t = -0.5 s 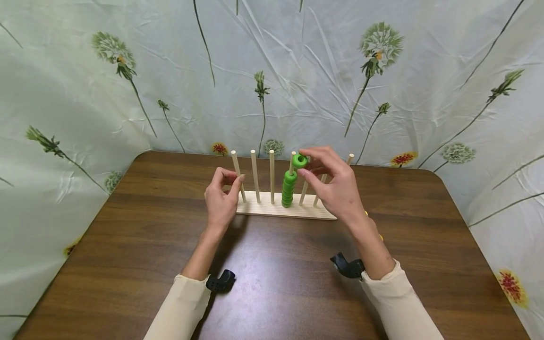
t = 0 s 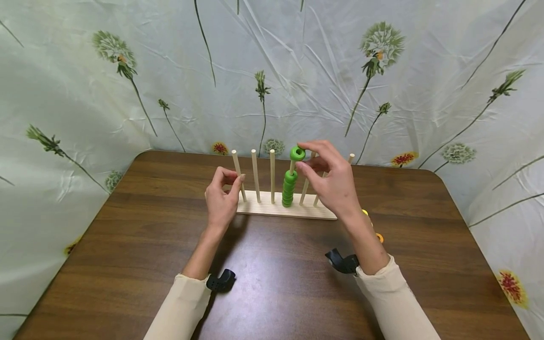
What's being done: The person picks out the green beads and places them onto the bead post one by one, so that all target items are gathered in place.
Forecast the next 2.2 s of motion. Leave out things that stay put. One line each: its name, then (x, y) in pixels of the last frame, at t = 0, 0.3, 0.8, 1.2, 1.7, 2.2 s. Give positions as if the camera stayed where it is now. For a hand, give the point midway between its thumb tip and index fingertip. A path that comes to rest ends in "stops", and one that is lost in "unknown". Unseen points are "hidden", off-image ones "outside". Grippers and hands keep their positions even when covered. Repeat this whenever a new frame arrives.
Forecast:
green ring-shaped bead: (298, 154) (297, 151) (295, 153) (291, 170) stops

